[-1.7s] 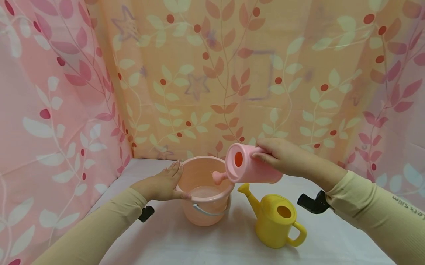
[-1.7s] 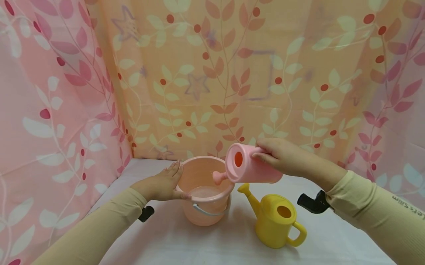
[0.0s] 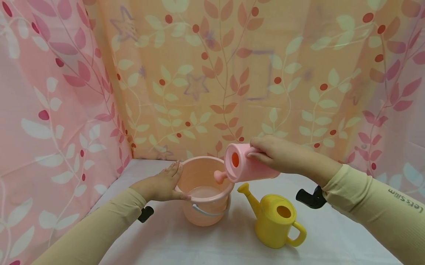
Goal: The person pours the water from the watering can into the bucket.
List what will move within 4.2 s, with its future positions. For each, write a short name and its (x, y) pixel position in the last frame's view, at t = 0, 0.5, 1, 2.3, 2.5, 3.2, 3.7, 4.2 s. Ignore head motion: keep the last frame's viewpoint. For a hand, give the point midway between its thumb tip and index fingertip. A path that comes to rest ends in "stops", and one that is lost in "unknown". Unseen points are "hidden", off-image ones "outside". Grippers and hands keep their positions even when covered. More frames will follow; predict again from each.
pink watering can: (252, 163) (250, 163) (246, 163) (239, 162) (240, 162) (246, 161) (252, 161) (262, 160)
right hand: (253, 159) (249, 159) (246, 162) (241, 166) (242, 166) (250, 162) (259, 157) (272, 154)

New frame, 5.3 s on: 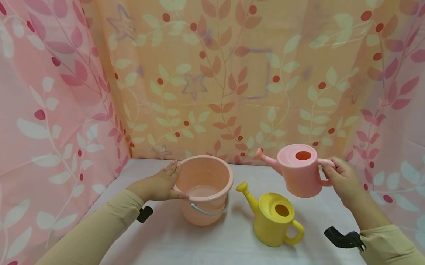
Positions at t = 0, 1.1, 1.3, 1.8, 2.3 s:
pink watering can: (300, 171) (309, 205) (309, 207) (310, 210) hidden
right hand: (324, 169) (333, 208) (334, 209) (335, 215) unknown

